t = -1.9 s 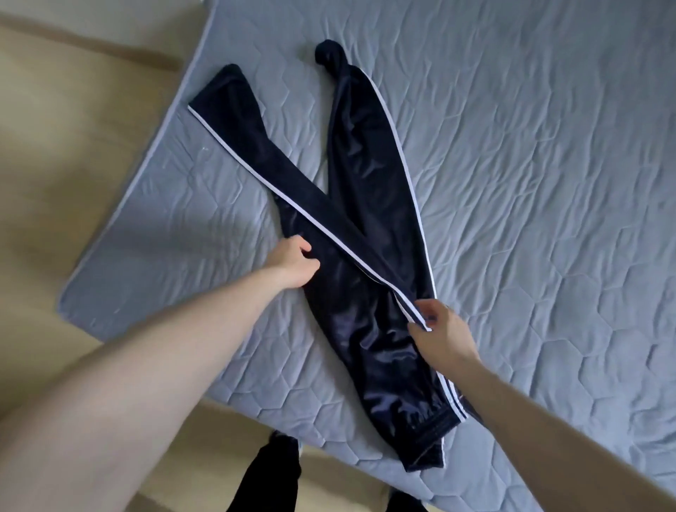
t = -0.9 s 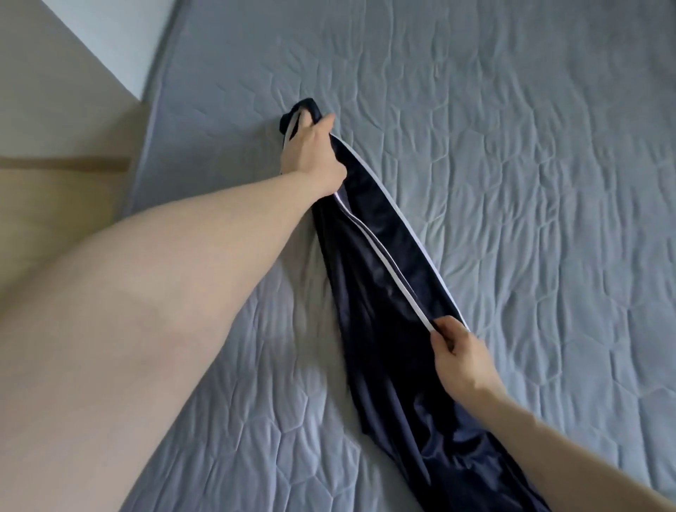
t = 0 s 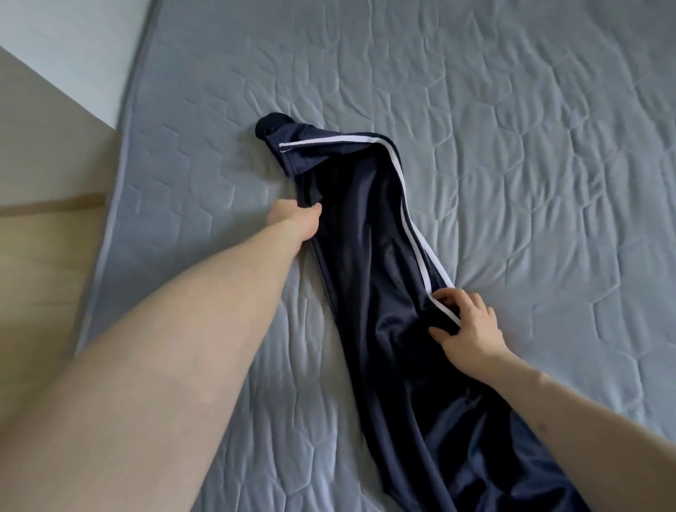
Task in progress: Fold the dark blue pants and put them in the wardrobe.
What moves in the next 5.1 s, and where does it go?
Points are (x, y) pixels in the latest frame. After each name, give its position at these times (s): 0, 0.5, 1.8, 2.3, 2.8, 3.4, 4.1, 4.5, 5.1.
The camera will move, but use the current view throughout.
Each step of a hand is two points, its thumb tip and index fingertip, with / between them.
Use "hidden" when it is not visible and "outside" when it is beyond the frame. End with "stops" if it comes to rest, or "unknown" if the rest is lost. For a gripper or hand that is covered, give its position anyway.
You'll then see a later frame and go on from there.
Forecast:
dark blue pants with white stripes: (393, 322) (394, 319) (380, 293) (409, 346) (415, 368) (428, 394) (409, 415) (349, 340) (323, 244)
left hand: (314, 197)/(303, 208) (301, 181)/(276, 157) (294, 213)/(280, 226) (439, 453)/(401, 454) outside outside outside (260, 288)/(279, 303) (294, 307)/(282, 319)
right hand: (431, 333)/(432, 300) (420, 258)/(460, 220) (412, 259)/(457, 216) (526, 406)/(523, 360) outside outside outside (366, 277)/(375, 282) (378, 282)/(413, 252)

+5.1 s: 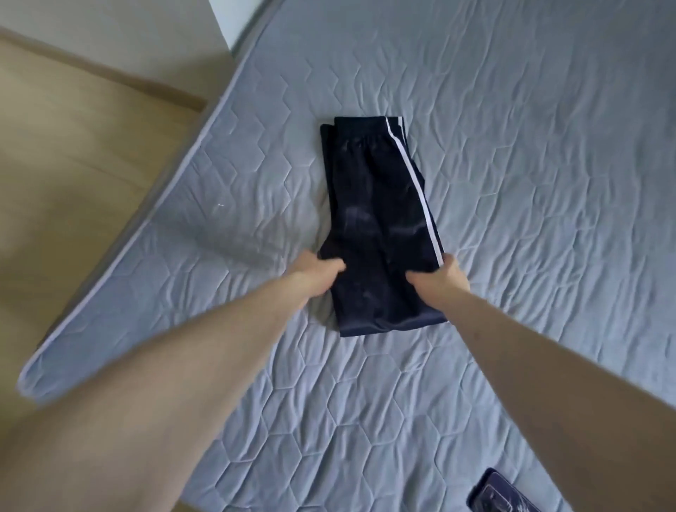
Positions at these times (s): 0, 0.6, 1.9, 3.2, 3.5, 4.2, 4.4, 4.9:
dark blue pants with white stripes: (380, 232) (383, 262) (378, 345) hidden hidden hidden hidden hidden
left hand: (344, 266)/(326, 270) (355, 335)/(347, 331) (354, 343)/(323, 343) unknown
right hand: (408, 275)/(437, 266) (417, 347)/(424, 347) (404, 347)/(435, 342) unknown

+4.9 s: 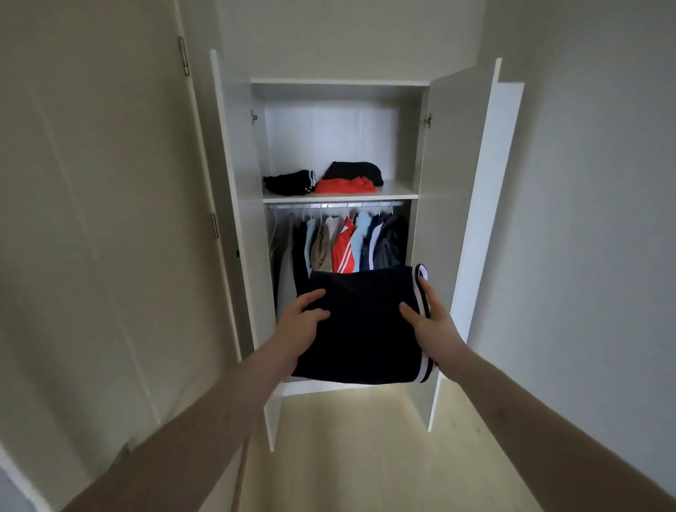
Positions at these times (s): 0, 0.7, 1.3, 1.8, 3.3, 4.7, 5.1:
dark blue pants with white stripes: (362, 326) (378, 213) (374, 180) (384, 172) (391, 181) stops
white wardrobe door with black knob: (248, 264) (248, 264) (248, 264) (248, 264) (248, 264) (248, 264) (247, 223)
left hand: (325, 311)/(327, 288) (354, 206)/(355, 194) (358, 173)/(358, 165) (367, 169)/(371, 160) (364, 184)/(355, 182) (259, 196)/(227, 178) (261, 207)/(250, 202)
right hand: (401, 301)/(417, 273) (398, 202)/(406, 188) (390, 173)/(397, 163) (396, 165)/(404, 157) (381, 182)/(384, 179) (359, 206)/(357, 190) (406, 206)/(408, 190)

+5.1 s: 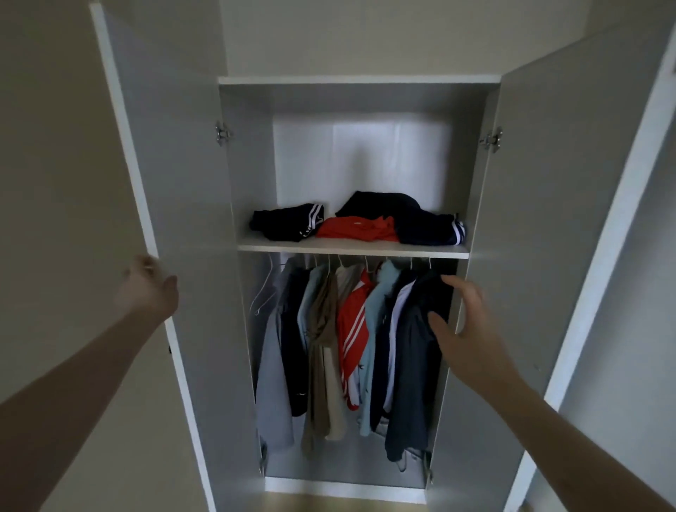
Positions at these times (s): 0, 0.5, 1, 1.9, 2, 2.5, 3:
white wardrobe door with black knob: (192, 285) (259, 274) (281, 251) (281, 239) (280, 239) (291, 239) (292, 236)
white wardrobe door with black knob: (539, 280) (539, 280) (541, 281) (449, 249) (439, 246) (438, 251) (435, 253)
left hand: (174, 280)/(156, 271) (303, 260)/(289, 255) (318, 259)/(325, 221) (327, 266)/(334, 231) (322, 266)/(333, 232) (313, 261)/(326, 232) (303, 258)/(318, 227)
right hand: (436, 314)/(444, 279) (532, 305)/(586, 266) (549, 293)/(606, 264) (392, 278)/(412, 253) (376, 269)/(399, 246) (364, 271)/(373, 235) (367, 256)/(373, 228)

